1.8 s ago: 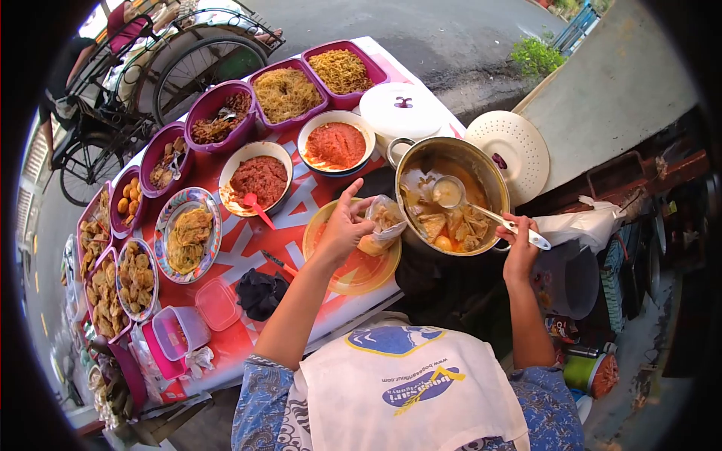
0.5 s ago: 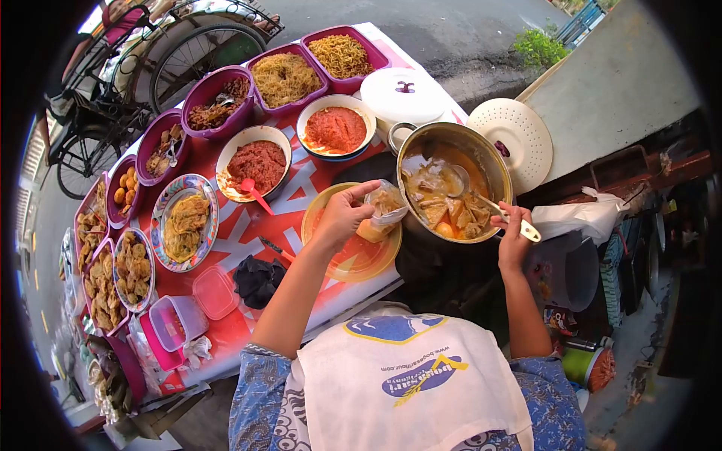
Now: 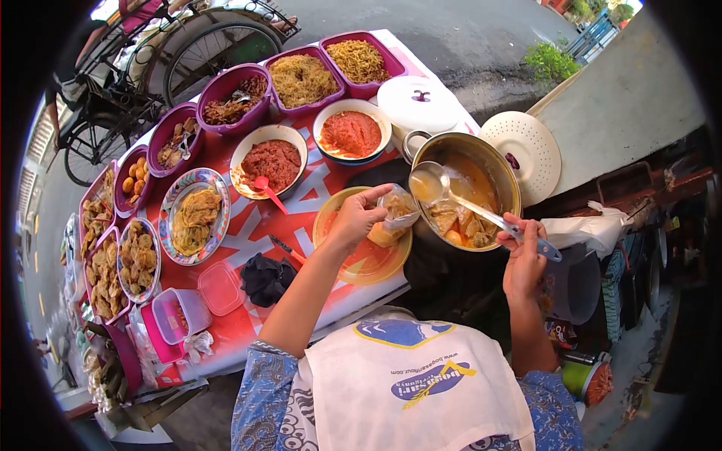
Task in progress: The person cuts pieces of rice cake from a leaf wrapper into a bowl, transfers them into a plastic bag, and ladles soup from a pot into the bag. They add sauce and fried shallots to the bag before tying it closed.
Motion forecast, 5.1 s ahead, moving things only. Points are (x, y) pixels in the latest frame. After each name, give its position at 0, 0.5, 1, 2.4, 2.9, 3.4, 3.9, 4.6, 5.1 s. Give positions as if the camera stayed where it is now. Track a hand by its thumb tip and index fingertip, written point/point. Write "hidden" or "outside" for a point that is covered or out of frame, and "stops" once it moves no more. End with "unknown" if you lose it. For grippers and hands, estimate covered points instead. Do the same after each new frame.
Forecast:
metal ladle with white handle: (476, 209) (478, 215) (491, 215) (467, 223) (466, 201) stops
small pink-red plastic spoon: (271, 193) (271, 193) (271, 193) (271, 193) (260, 185) (316, 127) (344, 138) stops
left hand: (386, 212)/(393, 186) (384, 214)/(390, 186) (388, 216)/(393, 188) (372, 221)/(376, 194) (379, 228)/(386, 191) (381, 221)/(388, 195) (376, 221)/(386, 192) (376, 216)/(385, 186) (378, 214)/(383, 186)
right hand: (535, 219)/(522, 220) (507, 249)/(502, 244) (524, 227)/(516, 225) (429, 214)/(414, 196) (269, 204)/(268, 192) (337, 142)/(328, 125) (357, 144)/(350, 136) (357, 141)/(352, 127) (362, 139)/(355, 130)

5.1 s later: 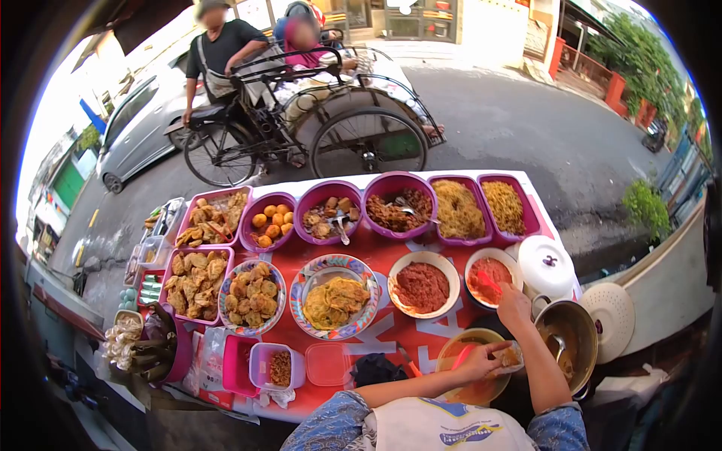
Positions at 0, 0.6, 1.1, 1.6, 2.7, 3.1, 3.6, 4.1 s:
small pink-red plastic spoon: (492, 285) (488, 283) (487, 289) (493, 285) (505, 293) (498, 301) stops
right hand: (506, 295)/(502, 285) (504, 293)/(501, 283) (500, 295)/(495, 289) (505, 295)/(499, 285) (526, 309)/(519, 298) (426, 288)/(424, 280) (278, 370)/(276, 371) (289, 368)/(291, 366)

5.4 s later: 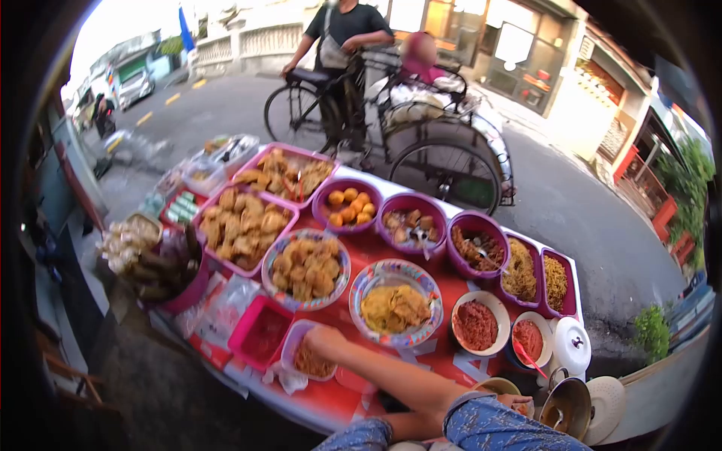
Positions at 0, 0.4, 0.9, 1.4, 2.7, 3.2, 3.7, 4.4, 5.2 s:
pinch of fried shallots: hidden (310, 345) (478, 355) (531, 406) hidden hidden hidden hidden hidden
left hand: (508, 414)/(521, 395) (557, 420)/(566, 399) (522, 410)/(531, 397) (524, 408)/(537, 392) (517, 406)/(531, 390) (519, 404)/(525, 386) (414, 403)/(411, 393) (522, 407)/(519, 406) (528, 393)/(526, 394)
right hand: (316, 348)/(311, 345) (308, 341)/(308, 341) (484, 351)/(480, 350) (539, 408)/(537, 403) (528, 421)/(523, 415) (537, 411)/(535, 409) (537, 414)/(536, 415) (546, 417)/(545, 420) (549, 417)/(553, 420)

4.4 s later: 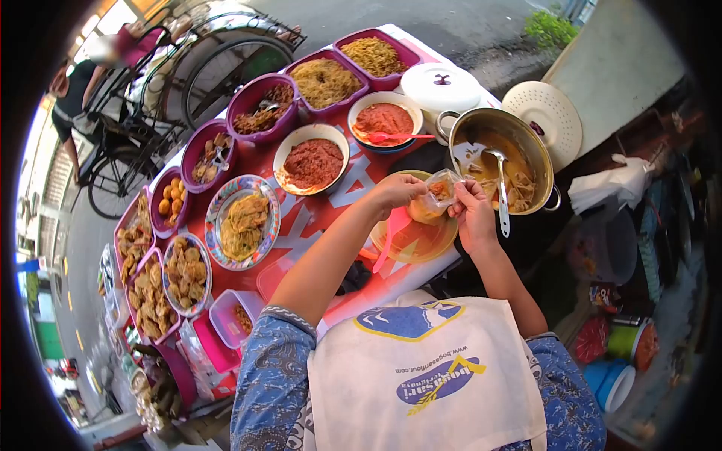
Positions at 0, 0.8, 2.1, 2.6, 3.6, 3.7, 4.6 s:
clear plastic bag of soup: (434, 197) (428, 200) (421, 206) (421, 206) (422, 196) (422, 195) (434, 198)
left hand: (428, 188)/(426, 188) (414, 173)/(412, 175) (408, 169)/(411, 165) (406, 164)/(413, 165) (400, 156)/(397, 147) (401, 156)/(398, 147) (430, 176)/(437, 171)
right hand: (460, 179)/(461, 183) (462, 178)/(470, 176) (457, 170)/(460, 165) (446, 194)/(453, 180) (427, 172)/(434, 153) (416, 175)/(421, 152) (419, 167)/(416, 157)

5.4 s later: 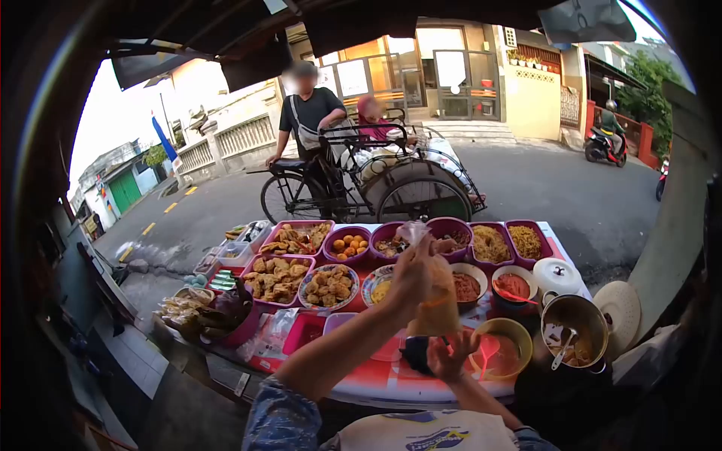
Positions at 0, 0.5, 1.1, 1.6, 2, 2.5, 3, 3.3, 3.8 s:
clear plastic bag of soup: (432, 293) (330, 341) (328, 375) (377, 349) (383, 358) (378, 349) (369, 369) (374, 358) (366, 361)
black cloth: (417, 355) (417, 355) (417, 349) (392, 358) (400, 397) (427, 347) (419, 365) (424, 369) (425, 371)
left hand: (430, 228)/(439, 246) (305, 284)/(319, 299) (300, 354)/(309, 367) (352, 339)/(366, 349) (349, 341)/(363, 350) (333, 339)/(345, 342) (344, 362)/(347, 355) (380, 361)/(377, 349) (375, 369)/(384, 359)
right hand: (431, 340)/(431, 336) (334, 364)/(355, 349) (410, 362)/(411, 344) (393, 354)/(392, 341) (395, 370)/(379, 376) (395, 380)/(404, 342) (418, 361)/(421, 341) (436, 362)/(428, 358) (307, 333)/(307, 335)

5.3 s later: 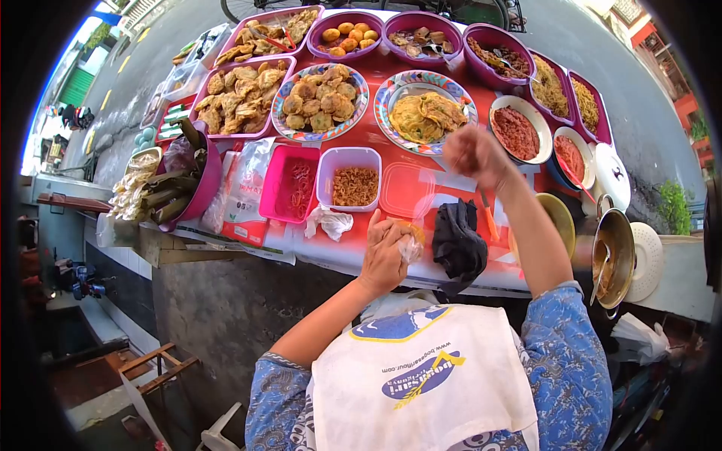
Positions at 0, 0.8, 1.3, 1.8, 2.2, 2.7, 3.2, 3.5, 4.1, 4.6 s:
clear plastic bag of soup: (408, 240) (415, 238) (433, 232) (455, 376) (540, 387) (579, 363) (598, 371) (434, 334) (432, 250) (414, 247)
red rubber band: hidden (428, 226) (471, 245) (516, 275) hidden hidden hidden hidden hidden hidden
left hand: (408, 250)/(413, 238) (398, 230)/(406, 213) (438, 211)/(419, 224) (492, 311)/(459, 324) (457, 369)/(457, 348) (483, 364)/(439, 343) (547, 364)/(526, 353) (475, 285)/(461, 285) (434, 251)/(428, 248) (402, 223)/(413, 247)
right hand: (455, 129)/(469, 146) (431, 220)/(429, 239) (506, 237)/(499, 262) (601, 195)/(568, 226) (394, 208)/(364, 200) (379, 248)/(360, 246) (456, 263)/(429, 266) (608, 232)/(585, 251) (460, 222)/(461, 237) (440, 248)/(430, 227)

